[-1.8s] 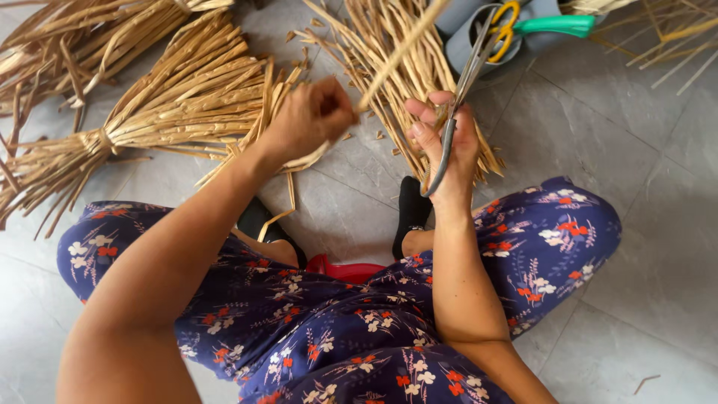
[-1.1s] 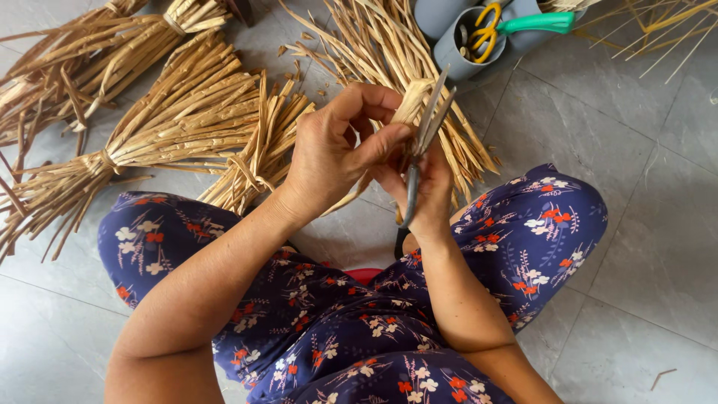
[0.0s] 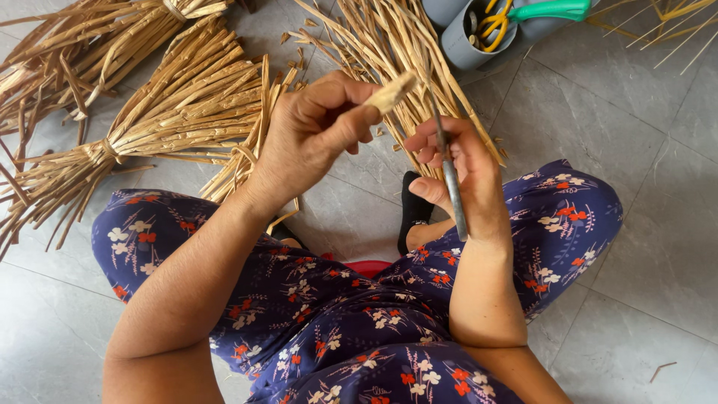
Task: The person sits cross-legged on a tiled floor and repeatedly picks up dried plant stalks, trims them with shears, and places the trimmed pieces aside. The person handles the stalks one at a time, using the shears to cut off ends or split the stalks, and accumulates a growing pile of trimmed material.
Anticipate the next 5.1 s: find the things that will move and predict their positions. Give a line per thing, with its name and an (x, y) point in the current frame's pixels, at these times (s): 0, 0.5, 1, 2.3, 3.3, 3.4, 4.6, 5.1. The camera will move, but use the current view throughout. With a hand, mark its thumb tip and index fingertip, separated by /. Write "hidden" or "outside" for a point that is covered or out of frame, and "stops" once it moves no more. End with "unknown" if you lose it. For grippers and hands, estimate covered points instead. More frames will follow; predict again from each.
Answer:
large metal shears: (443, 148) (431, 151) (425, 139) (415, 151) (397, 144) (396, 145) (468, 81) (449, 103)
pale dried stalk: (381, 101) (391, 109) (385, 108) (383, 167) (372, 174) (371, 175) (460, 92) (445, 67)
left hand: (374, 113)/(385, 102) (376, 112)/(385, 107) (369, 104)/(382, 109) (384, 123)/(388, 115) (371, 117)/(368, 115) (370, 115)/(367, 112) unknown
right hand: (410, 187)/(427, 132) (399, 184)/(423, 125) (394, 177)/(412, 140) (370, 187)/(407, 127) (367, 179)/(386, 139) (366, 178)/(384, 140) (458, 98)/(469, 75) (451, 117)/(452, 108)

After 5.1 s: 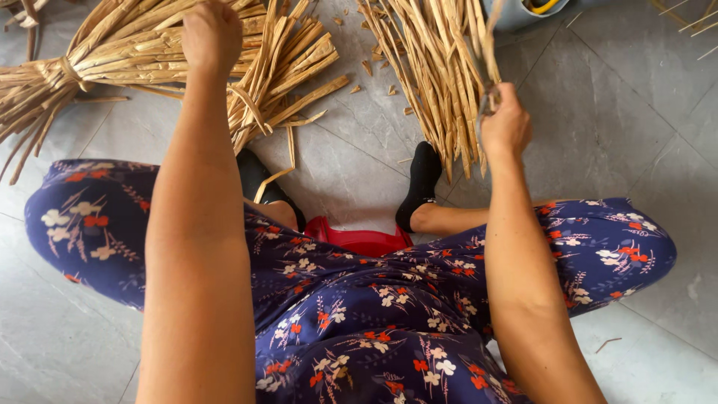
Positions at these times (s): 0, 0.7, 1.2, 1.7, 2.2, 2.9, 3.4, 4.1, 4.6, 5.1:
large metal shears: (487, 81) (500, 77) (521, 53) (500, 79) (606, 111) (551, 101) (467, 111) (453, 115) (441, 110) (463, 93)
long golden dried stalk: hidden (281, 15) (461, 60) (430, 149) (440, 160) (446, 162) (434, 149) (426, 164) (412, 165) (397, 123)
left hand: (238, 6)/(238, 16) (270, 30)/(255, 44) (398, 111)/(393, 102) (453, 75)/(467, 64) (466, 129)/(467, 121) (459, 114)/(458, 109) (439, 82)/(439, 75) (434, 75)/(427, 79) (416, 75)/(410, 80) (497, 189)/(498, 180)
right hand: (486, 96)/(489, 86) (475, 92)/(493, 78) (464, 71)/(482, 48) (436, 143)/(435, 83) (506, 138)/(550, 91) (473, 141)/(519, 88) (412, 147)/(476, 88) (411, 148)/(455, 98) (405, 148)/(443, 100) (453, 135)/(439, 114)

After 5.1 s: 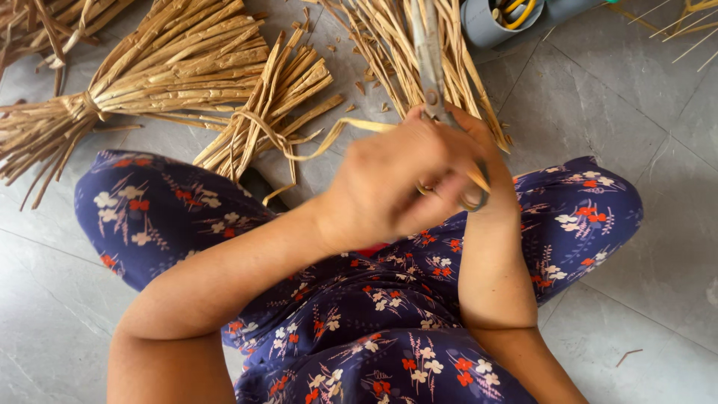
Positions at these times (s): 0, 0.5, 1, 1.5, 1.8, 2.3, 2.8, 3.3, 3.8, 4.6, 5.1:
large metal shears: (433, 99) (547, 105) (489, 74) (526, 85) (528, 74) (533, 81) (488, 77) (441, 93) (417, 84) (462, 48) (418, 77)
long golden dried stalk: (365, 125) (485, 101) (467, 67) (457, 77) (457, 77) (457, 77) hidden hidden hidden hidden hidden
brown dried stalk: hidden hidden hidden hidden hidden hidden hidden hidden (212, 133) (424, 58) (384, 110)
small bundle of dried stalks: (264, 112) (264, 112) (264, 112) (264, 112) (264, 112) (258, 92) (251, 66) stops
curled stalk binding strip: (258, 121) (258, 121) (258, 121) (258, 121) (258, 116) (208, 97) (154, 76) stops
left hand: (459, 178)/(456, 168) (433, 110)/(475, 52) unknown
right hand: (425, 137)/(415, 121) (504, 149)/(503, 119) (468, 82)/(477, 47) (497, 104)/(526, 74) (492, 102)/(521, 62) (487, 101)/(520, 61) (454, 106)/(475, 65) (420, 123)/(438, 74) (398, 111)/(411, 65) (411, 79)/(425, 56) (384, 130)/(381, 100)

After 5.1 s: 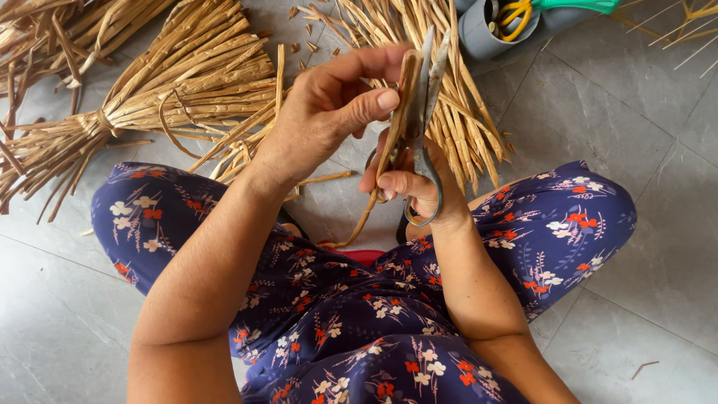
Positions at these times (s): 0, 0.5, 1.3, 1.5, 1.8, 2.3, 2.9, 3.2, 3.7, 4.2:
large metal shears: (417, 129) (426, 120) (417, 136) (416, 138) (410, 140) (394, 141) (415, 117) (454, 101) (489, 103) (482, 107)
brown dried stalk: (385, 163) (377, 161) (389, 171) (390, 178) (389, 181) (377, 175) (388, 127) (417, 138) (465, 107) hidden
left hand: (389, 97)/(403, 70) (394, 100)/(388, 89) (401, 123)/(393, 120) (401, 125)/(391, 125) (394, 124)/(383, 127) (374, 124)/(364, 122) (378, 132)/(361, 118) (433, 207)/(443, 200) (402, 174)/(404, 168) (273, 85)/(273, 91)
right hand: (385, 180)/(383, 148) (391, 151)/(403, 104) (378, 172)/(412, 113) (381, 170)/(407, 123) (375, 174)/(399, 130) (364, 176)/(383, 136) (399, 145)/(393, 132) (426, 136)/(425, 114) (478, 116)/(488, 97) (458, 123)/(478, 101)

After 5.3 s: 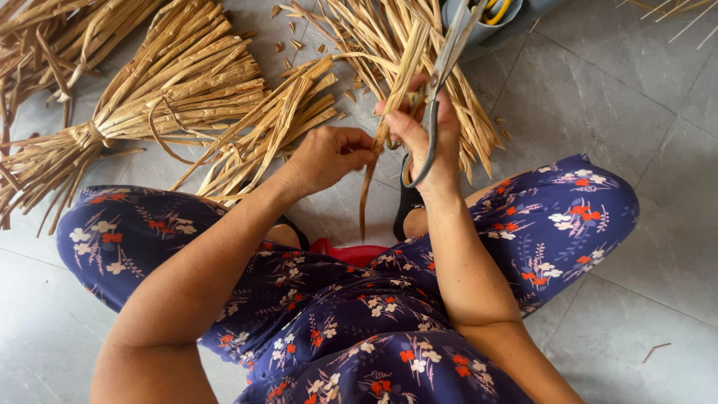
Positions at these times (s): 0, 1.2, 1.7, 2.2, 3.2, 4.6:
large metal shears: (436, 81) (420, 119) (403, 132) (399, 124) (392, 127) (448, 81)
tapered tan dried stalk: (393, 107) (376, 149) (379, 158) (381, 148) (375, 158) (394, 100)
left hand: (370, 149)/(374, 141) (364, 95)/(366, 81) (385, 110)/(366, 95) (362, 102)/(366, 86) (358, 94)/(361, 98) (410, 187)/(417, 180)
right hand: (388, 113)/(405, 87) (377, 146)/(396, 108) (365, 143)/(390, 113) (363, 156)/(401, 101) (358, 157)/(391, 109) (418, 121)/(421, 97)

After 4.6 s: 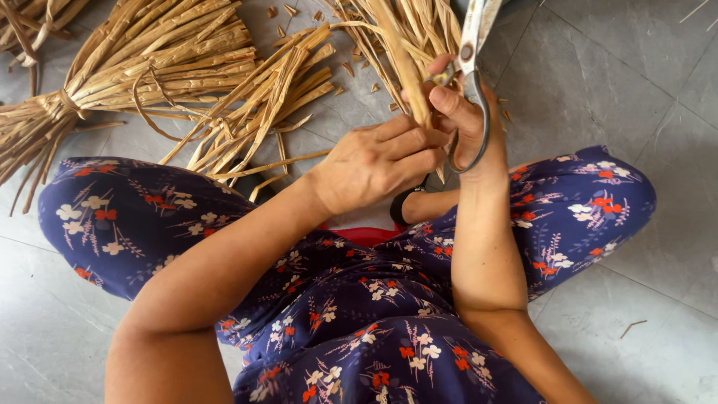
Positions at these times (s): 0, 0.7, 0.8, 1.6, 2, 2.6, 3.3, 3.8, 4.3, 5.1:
large metal shears: (467, 54) (471, 75) (453, 71) (448, 83) (460, 66) outside outside (514, 15) (501, 27) (497, 24)
tapered tan dried stalk: (408, 73) (457, 66) hidden hidden hidden hidden hidden hidden hidden hidden
wide dried stalk: hidden hidden hidden (277, 80) (298, 34) (407, 72) (419, 66) (424, 79) (419, 67) (419, 62)
left hand: (422, 167)/(432, 160) (335, 60)/(335, 51) (297, 28)/(297, 22) (297, 88)/(277, 78) (301, 44)/(293, 41) (404, 71)/(406, 64) (418, 40)/(416, 35) (418, 61)/(416, 44) (418, 57)/(404, 47) (415, 60)/(401, 53)
right hand: (432, 96)/(435, 71) (454, 87)/(485, 62) (438, 84)/(467, 54) (430, 91)/(459, 66) (439, 81)/(475, 52) (435, 40)/(464, 2) (449, 47)/outside (437, 55)/(477, 17) (431, 61)/(470, 19) (427, 57)/(468, 19)

